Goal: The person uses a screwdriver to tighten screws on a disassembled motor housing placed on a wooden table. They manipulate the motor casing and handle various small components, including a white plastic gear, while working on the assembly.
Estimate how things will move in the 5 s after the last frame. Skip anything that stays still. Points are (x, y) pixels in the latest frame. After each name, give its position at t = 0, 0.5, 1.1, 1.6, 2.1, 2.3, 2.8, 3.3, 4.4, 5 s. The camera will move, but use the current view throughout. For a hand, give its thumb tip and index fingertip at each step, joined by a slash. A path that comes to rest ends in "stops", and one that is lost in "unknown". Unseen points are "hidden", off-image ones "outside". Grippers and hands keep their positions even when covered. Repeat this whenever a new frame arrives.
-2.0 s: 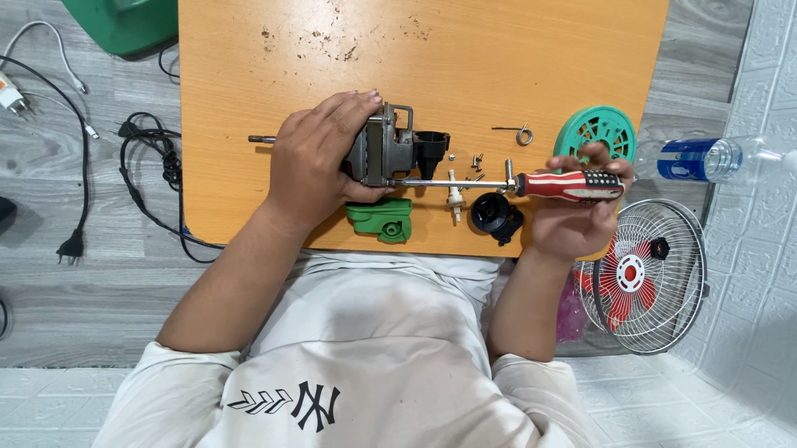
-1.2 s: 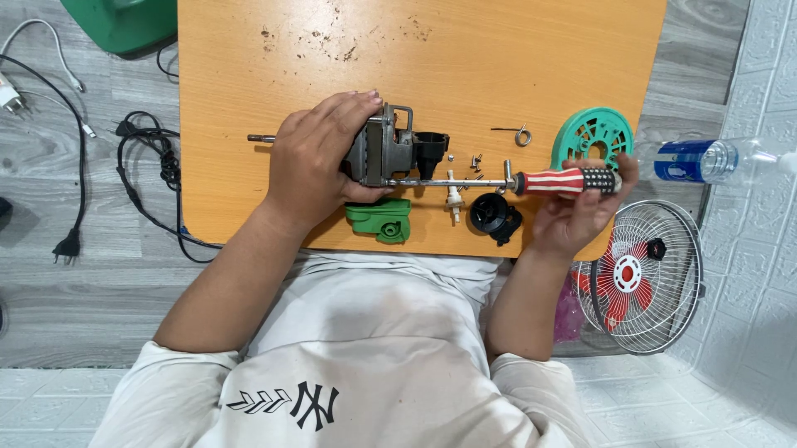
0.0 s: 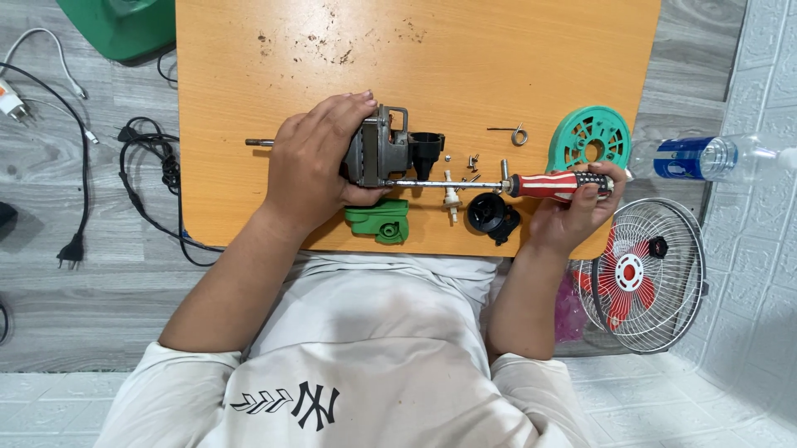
metal fan motor with green bracket: (372, 149) (375, 150) (376, 151) (376, 146) (371, 151) (362, 142) (349, 125) (360, 127) (364, 137) (366, 134)
screwdriver with American flag handle: (523, 185) (527, 188) (538, 171) (542, 155) (547, 164) (564, 168) (577, 205) (565, 201) (576, 192) (572, 194)
left hand: (398, 181)/(376, 101) (381, 189)/(382, 99) (380, 192)/(377, 95) (386, 197)/(377, 82) (382, 200)/(369, 111) (381, 179)/(355, 97) (352, 119)/(364, 107) (355, 120)/(372, 95) (389, 182)/(387, 120) (402, 188)/(400, 149)
right hand: (603, 185)/(601, 174) (610, 185)/(609, 174) (620, 189)/(622, 168) (618, 182)/(629, 163) (631, 186)/(628, 167) (633, 190)/(635, 166) (645, 190)/(639, 159) (657, 201)/(659, 171) (664, 208)/(672, 185) (663, 211)/(667, 188)

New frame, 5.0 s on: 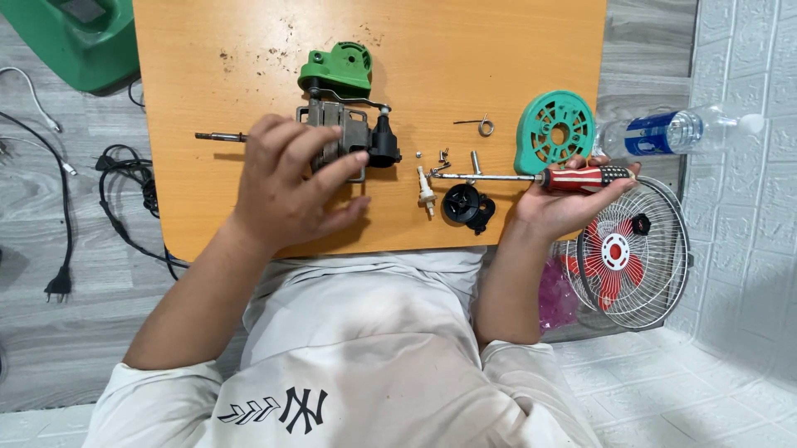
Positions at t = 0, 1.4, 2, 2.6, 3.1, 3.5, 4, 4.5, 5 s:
screwdriver with American flag handle: (548, 179) (578, 212) (549, 208) (536, 203) (538, 209) (541, 217) (538, 217) (535, 209) (522, 192)
long metal screw: (438, 171) hidden hidden (403, 214) (403, 212) (402, 214) (402, 215) (387, 205) (372, 188)
left hand: (374, 187)/(366, 149) (441, 188)/(455, 167) (432, 234)/(441, 210) (406, 220)/(411, 212) (406, 218)/(413, 209) (408, 220)/(406, 212) (405, 219)/(402, 211) (405, 217)/(401, 192) (347, 204)/(330, 183)
right hand: (636, 187)/(638, 164) (666, 226)/(666, 197) (638, 209)/(615, 181) (635, 204)/(605, 179) (651, 214)/(614, 187) (646, 238)/(667, 199) (609, 231)/(667, 200) (622, 211)/(602, 189) (595, 198)/(573, 182)

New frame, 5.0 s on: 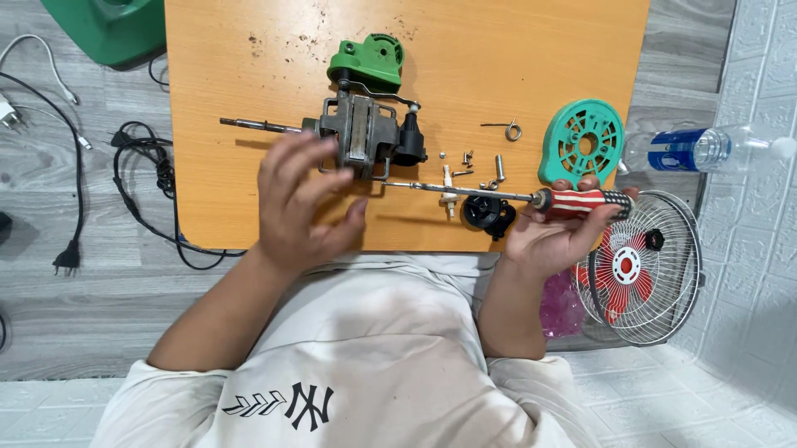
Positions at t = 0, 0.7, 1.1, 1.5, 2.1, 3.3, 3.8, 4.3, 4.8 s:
screwdriver with American flag handle: (543, 199) (526, 182) (522, 182) (521, 183) (519, 186) (518, 198) (518, 206) (510, 191) (513, 197)
long metal screw: (396, 184) (387, 163) (385, 161) (384, 162) (380, 164) (375, 165) (378, 183) (372, 176) (372, 173)
left hand: (367, 198)/(353, 176) (386, 172)/(369, 133) (386, 171)/(366, 133) (382, 169)/(365, 133) (383, 172)/(370, 137) (374, 176)/(362, 145) (375, 179)/(370, 162) (366, 173)/(363, 158) (367, 172)/(363, 154)
right hand: (618, 211)/(597, 193) (602, 193)/(593, 184) (598, 191)/(586, 184) (593, 191)/(581, 186) (602, 208)/(602, 178) (597, 233)/(635, 201) (613, 233)/(622, 196) (603, 215)/(605, 181) (602, 225)/(631, 193)

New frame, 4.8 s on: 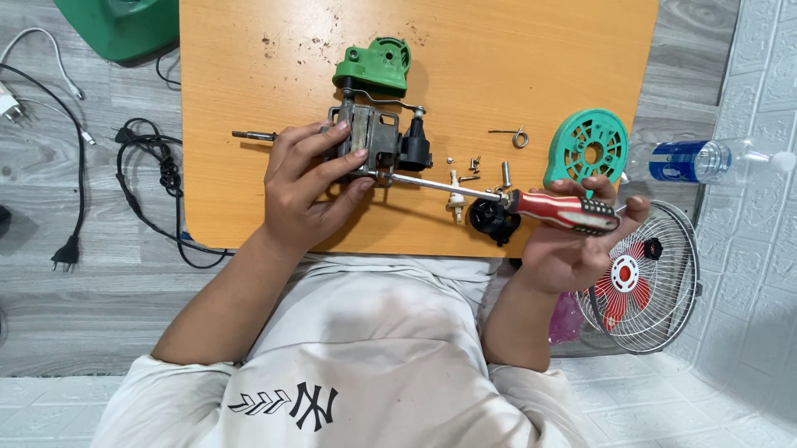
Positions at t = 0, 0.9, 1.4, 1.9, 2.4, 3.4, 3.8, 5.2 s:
metal fan motor with green bracket: (361, 141) (360, 137) (363, 138) (374, 140) (380, 133) stops
screwdriver with American flag handle: (516, 200) (516, 195) (517, 191) (522, 190) (527, 176) (525, 189) (525, 182) (525, 176)
long metal screw: (375, 174) (374, 167) (377, 166) (387, 165) stops
left hand: (372, 173)/(369, 155) (370, 173)/(369, 149) (375, 175)/(372, 148) (391, 179)/(386, 148) (398, 174)/(394, 142) (390, 175)/(400, 148) stops
right hand: (604, 230)/(632, 198) (591, 224)/(640, 189) (605, 211)/(614, 183) (605, 211)/(618, 179) (611, 198)/(623, 171) (621, 206)/(608, 185) (619, 202)/(620, 177) (610, 198)/(619, 161)

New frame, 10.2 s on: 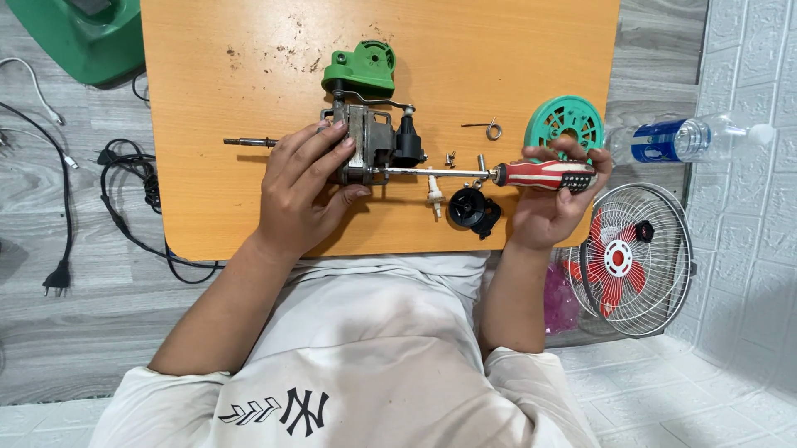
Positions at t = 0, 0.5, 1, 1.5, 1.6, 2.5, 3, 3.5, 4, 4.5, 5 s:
screwdriver with American flag handle: (503, 174) (502, 166) (499, 174) (502, 175) (500, 171) (503, 169) (504, 174) (505, 176) (504, 178) (503, 175) (535, 191)
left hand: (375, 184)/(359, 140) (373, 180)/(362, 143) (371, 178)/(364, 145) (372, 179)/(367, 149) (372, 178)/(367, 148) (375, 181)/(375, 153) stops
right hand: (574, 185)/(594, 150) (566, 183)/(590, 148) (576, 189)/(580, 159) (587, 187)/(590, 153) (573, 179)/(596, 149) (573, 183)/(603, 154) (575, 180)/(603, 151) (583, 182)/(595, 157) (579, 185)/(591, 162) (575, 182)/(586, 165) (632, 208)/(652, 184)

